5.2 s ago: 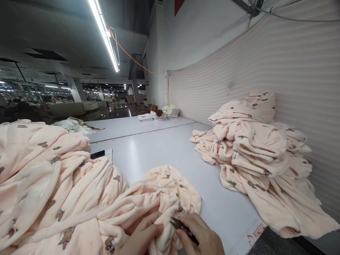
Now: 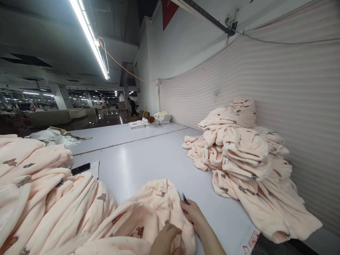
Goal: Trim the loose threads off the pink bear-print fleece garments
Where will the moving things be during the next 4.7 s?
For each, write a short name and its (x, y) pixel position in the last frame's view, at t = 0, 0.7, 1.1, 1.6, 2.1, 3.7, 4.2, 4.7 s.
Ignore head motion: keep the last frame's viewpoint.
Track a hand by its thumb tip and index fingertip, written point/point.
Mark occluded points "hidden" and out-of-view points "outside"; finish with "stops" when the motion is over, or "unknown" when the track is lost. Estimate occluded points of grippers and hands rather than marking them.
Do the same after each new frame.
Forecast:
black thread snips: (185, 200) (185, 224) (184, 231) (183, 221) (183, 238) (185, 253) (182, 252) (185, 242)
pink bear-print fleece garment: (149, 220) (146, 226) (147, 228) (147, 229) (147, 231) (146, 232) (136, 238) (139, 239)
left hand: (182, 249)/(183, 236) (164, 222)/(168, 219) (164, 225)/(171, 217) (169, 246)/(172, 238) (157, 216)/(162, 210) unknown
right hand: (180, 198)/(181, 205) (177, 225)/(177, 222) (178, 230)/(173, 227) (182, 225)/(174, 218) (176, 245)/(174, 231) (172, 243)/(176, 243) outside/(173, 240) (178, 243)/(174, 235)

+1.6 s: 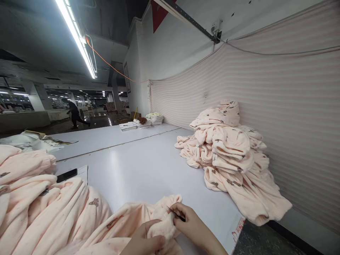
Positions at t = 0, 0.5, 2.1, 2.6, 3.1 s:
black thread snips: (179, 216) (179, 232) (182, 245) (179, 245) (181, 235)
pink bear-print fleece garment: (144, 228) (144, 229) (143, 231) (134, 238) (137, 239)
left hand: (167, 240)/(169, 233) (154, 214)/(159, 208) unknown
right hand: (178, 220)/(171, 215) (173, 240)/(170, 227) (169, 238)/(173, 238) (173, 248)/(170, 235) (175, 236)/(171, 230)

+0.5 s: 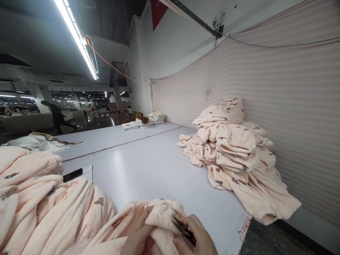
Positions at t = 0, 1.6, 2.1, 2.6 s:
black thread snips: (184, 230) (187, 244) (184, 244) (186, 234)
pink bear-print fleece garment: (149, 228) (148, 229) (139, 237) (141, 237)
right hand: (178, 238)/(175, 225) (174, 236)/(177, 236) (178, 247)/(174, 234) (179, 235)/(176, 229)

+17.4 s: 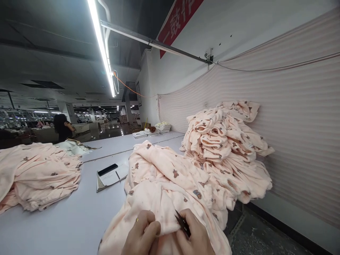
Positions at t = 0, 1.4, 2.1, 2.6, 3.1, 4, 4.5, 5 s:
black thread snips: (183, 223) (175, 215) (167, 229) (162, 224) (188, 214) (187, 225) (176, 231) (167, 223)
pink bear-print fleece garment: (164, 214) (161, 218) (159, 217) (161, 214) (160, 222) (159, 220) (156, 216) (156, 211)
right hand: (179, 228)/(177, 228) (176, 223)/(169, 213) (171, 233)/(167, 219) (169, 228)/(165, 216) (190, 218)/(186, 214) (186, 225)/(182, 223) (179, 233)/(171, 227) (167, 227)/(162, 216)

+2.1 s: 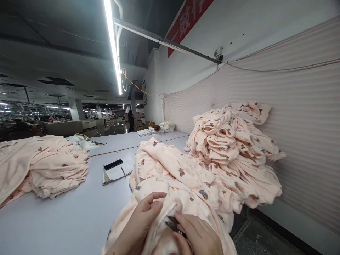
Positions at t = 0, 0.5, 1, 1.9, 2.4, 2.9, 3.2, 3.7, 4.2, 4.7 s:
black thread snips: (175, 226) (170, 221) (196, 214) (194, 224) (182, 229) (174, 220) (178, 217) (167, 224) (206, 216) (217, 220)
pink bear-print fleece garment: (167, 214) (169, 211) (168, 219) (166, 218) (163, 213) (164, 208) (164, 208) (163, 211) (166, 213) (166, 213)
left hand: (164, 201)/(165, 195) (166, 202)/(166, 196) (159, 232)/(162, 228) (155, 236)/(160, 218) (158, 237)/(163, 235) (157, 208)/(158, 205) (157, 210)/(159, 205) (161, 213)/(164, 203) (161, 210)/(163, 197) (173, 217)/(173, 194)
right hand: (180, 231)/(175, 216) (177, 225)/(172, 214) (198, 217)/(193, 214) (193, 224)/(189, 222) (186, 232)/(178, 225) (175, 225)/(169, 213) (176, 220)/(170, 214) (170, 228)/(169, 222) (205, 219)/(204, 220) (204, 215)/(206, 221)

